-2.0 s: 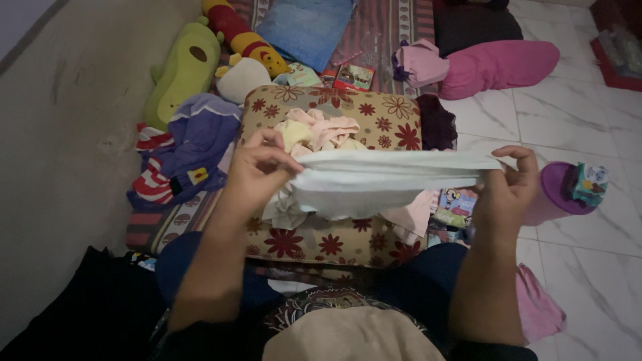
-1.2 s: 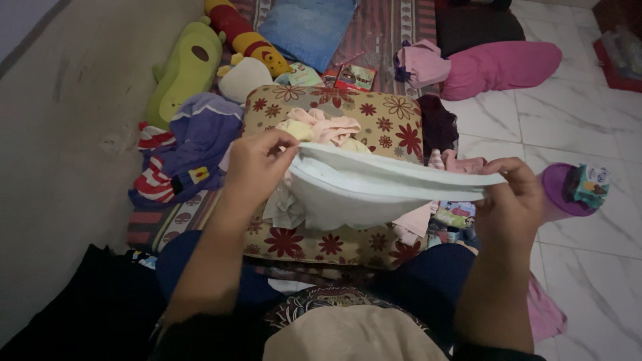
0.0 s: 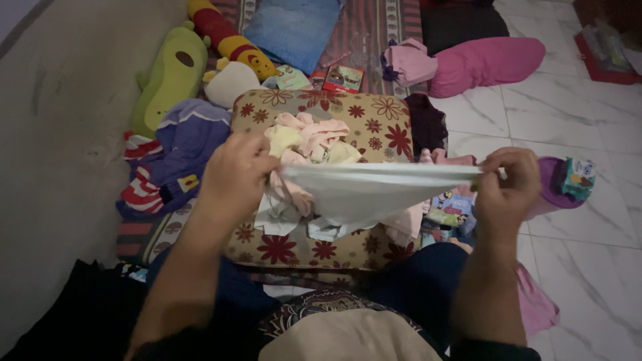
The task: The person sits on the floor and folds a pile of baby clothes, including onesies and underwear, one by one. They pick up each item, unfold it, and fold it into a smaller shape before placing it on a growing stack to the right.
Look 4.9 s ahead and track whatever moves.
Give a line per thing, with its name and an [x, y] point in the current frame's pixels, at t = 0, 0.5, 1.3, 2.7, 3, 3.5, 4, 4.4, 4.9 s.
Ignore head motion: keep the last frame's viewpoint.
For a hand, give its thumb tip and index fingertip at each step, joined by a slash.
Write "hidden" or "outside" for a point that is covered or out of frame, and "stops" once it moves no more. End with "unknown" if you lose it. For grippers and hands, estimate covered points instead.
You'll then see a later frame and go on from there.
pale blue baby undershirt: [366, 191] [355, 200] [360, 222] [320, 205] [335, 195] [357, 173] [373, 165] [375, 182] [378, 172]
left hand: [266, 166]/[277, 167] [271, 182]/[266, 174] [233, 196]/[236, 184] [289, 228]/[298, 223] [272, 200]/[286, 187] [290, 157]/[296, 145] [293, 147]/[294, 126] [288, 153]/[284, 146] [371, 175]/[368, 170]
right hand: [488, 173]/[483, 168] [459, 181]/[462, 174] [489, 216]/[514, 195] [371, 205]/[360, 193] [406, 189]/[417, 162] [440, 163]/[447, 151] [453, 162]/[462, 144] [460, 176]/[467, 172] [378, 185]/[381, 183]

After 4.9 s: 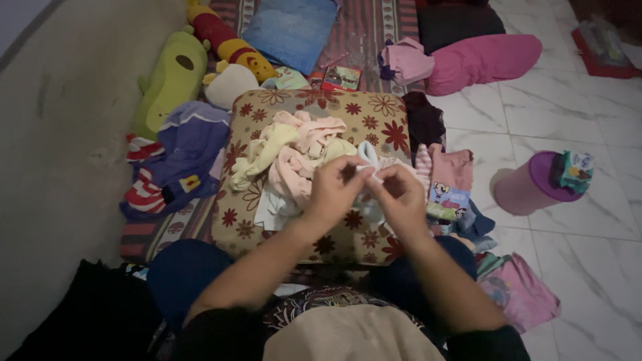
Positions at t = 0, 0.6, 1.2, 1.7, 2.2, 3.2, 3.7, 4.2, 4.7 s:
pale blue baby undershirt: [369, 165] [403, 211] [429, 188] [393, 178] [361, 187] stops
white baby undershirt: [273, 209] [273, 209] [273, 209] [273, 209] [273, 209] [326, 186] [333, 188] [306, 182] [322, 186]
light pink baby garment: [291, 174] [291, 174] [291, 174] [291, 174] [268, 182] [268, 185] [278, 197] stops
left hand: [366, 171]/[364, 167] [389, 209]/[388, 184] [392, 203]/[386, 192] [364, 213]/[357, 191] [265, 198]/[250, 184] [277, 200]/[272, 182] [316, 189]/[311, 176] [288, 172]/[263, 149] [328, 199]/[316, 174]
right hand: [374, 181]/[378, 179] [398, 208]/[404, 188] [421, 172]/[433, 158] [370, 197]/[393, 171] [324, 209]/[325, 177] [356, 159]/[345, 153] [369, 157]/[347, 151] [350, 184]/[357, 156] [347, 185]/[346, 170]

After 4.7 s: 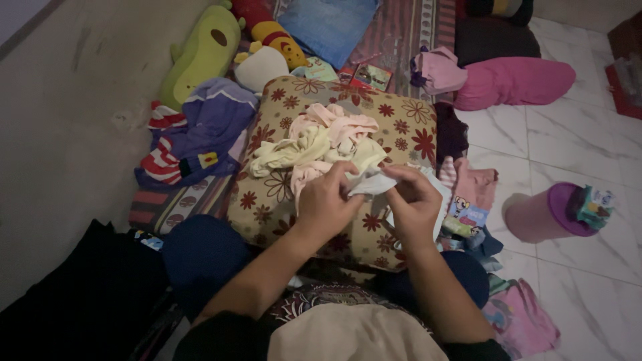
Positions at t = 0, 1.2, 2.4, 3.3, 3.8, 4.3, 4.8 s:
white baby undershirt: [371, 183] [348, 217] [420, 177] [420, 137] [374, 210] [371, 191] [373, 186]
left hand: [365, 197]/[356, 169] [278, 151]/[279, 148] [309, 95]/[297, 95] [313, 130]/[310, 121] [311, 199]/[311, 193] [338, 214]/[326, 191] [326, 204]/[328, 199]
right hand: [386, 186]/[389, 171] [416, 214]/[416, 196] [526, 202]/[524, 206] [523, 167]/[525, 168] [436, 224]/[436, 223] [405, 217]/[421, 198] [417, 217]/[416, 208]

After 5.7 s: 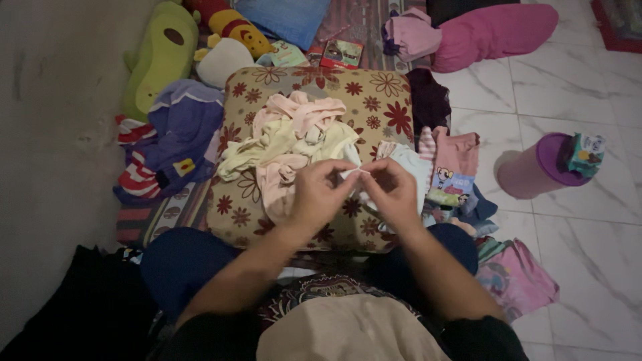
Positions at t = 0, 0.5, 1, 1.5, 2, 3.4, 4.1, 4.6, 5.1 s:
white baby undershirt: [354, 172] [416, 185] [432, 204] [433, 184] [376, 182] [306, 199] stops
cream baby undershirt: [336, 140] [336, 140] [336, 140] [336, 140] [336, 140] [314, 142] [303, 150] [291, 178] [268, 196]
light pink baby garment: [279, 183] [279, 183] [279, 183] [279, 183] [279, 183] [270, 188] [298, 174] [269, 188] [269, 188]
pale yellow baby garment: [259, 148] [259, 148] [259, 148] [259, 148] [259, 148] [258, 142] [256, 157] [236, 163] [236, 163]
pale yellow baby garment: hidden hidden hidden hidden hidden [314, 150] [334, 130] [324, 142] [313, 152]
left hand: [352, 173]/[350, 164] [363, 188]/[371, 172] [377, 218]/[377, 203] [386, 199]/[382, 178] [345, 205]/[337, 185] [282, 182]/[247, 160] [330, 186]/[300, 157] [322, 180]/[325, 173] [329, 196]/[324, 172]
right hand: [366, 176]/[366, 171] [376, 200]/[372, 176] [395, 204]/[405, 190] [423, 164]/[422, 161] [371, 186]/[390, 160] [352, 160]/[359, 149] [385, 129]/[365, 116] [348, 171]/[351, 144] [340, 196]/[337, 176]

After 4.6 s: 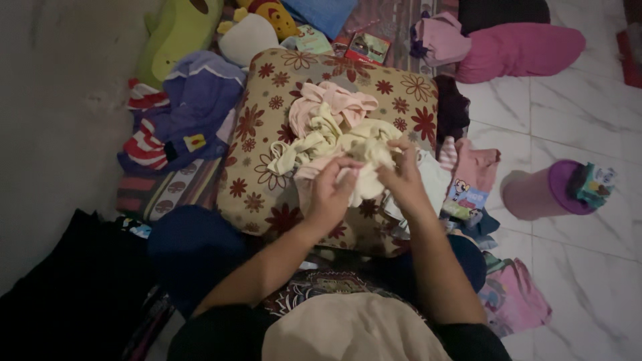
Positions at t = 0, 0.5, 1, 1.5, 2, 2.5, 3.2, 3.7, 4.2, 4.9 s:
cream baby undershirt: [369, 170] [363, 181] [370, 188] [375, 186] [383, 218] [379, 192] [364, 197] [362, 206] [383, 186] [371, 162]
pale yellow baby garment: [373, 135] [389, 151] stops
left hand: [358, 174]/[361, 167] [368, 191]/[366, 166] [369, 191]/[367, 186] [301, 144]/[303, 148] [307, 126]/[312, 129] [383, 174]/[381, 170] [381, 163]/[377, 165] [389, 178]/[387, 171] [349, 154]/[341, 145] [274, 126]/[276, 130]
right hand: [384, 168]/[389, 141] [380, 193]/[381, 172] [380, 192]/[382, 184] [456, 176]/[463, 172] [508, 172]/[515, 170] [384, 201]/[388, 178] [375, 189]/[377, 180] [396, 176]/[395, 171] [424, 171]/[441, 156] [512, 175]/[491, 167]

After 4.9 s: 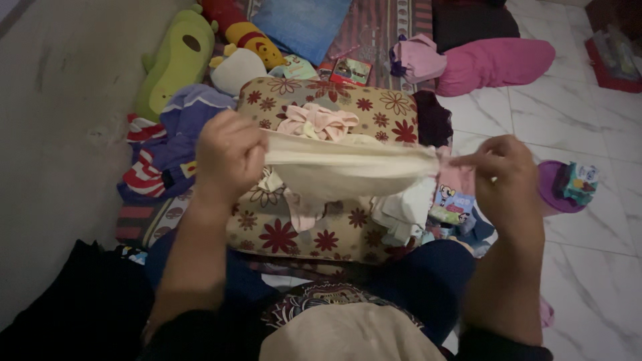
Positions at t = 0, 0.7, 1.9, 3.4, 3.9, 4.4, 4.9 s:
cream baby undershirt: [346, 168] [323, 214] [328, 231] [370, 220] [344, 218] [356, 170] [376, 179]
left hand: [254, 143]/[256, 146] [305, 187]/[336, 178] [293, 199]/[323, 180] [250, 193]/[239, 184] [289, 185]/[312, 183] [281, 160]/[273, 149] [298, 152]/[297, 135]
right hand: [481, 170]/[461, 164] [331, 232]/[328, 207] [332, 251]/[323, 201] [488, 240]/[486, 228] [399, 197]/[380, 195] [437, 174]/[431, 158] [451, 172]/[451, 165]

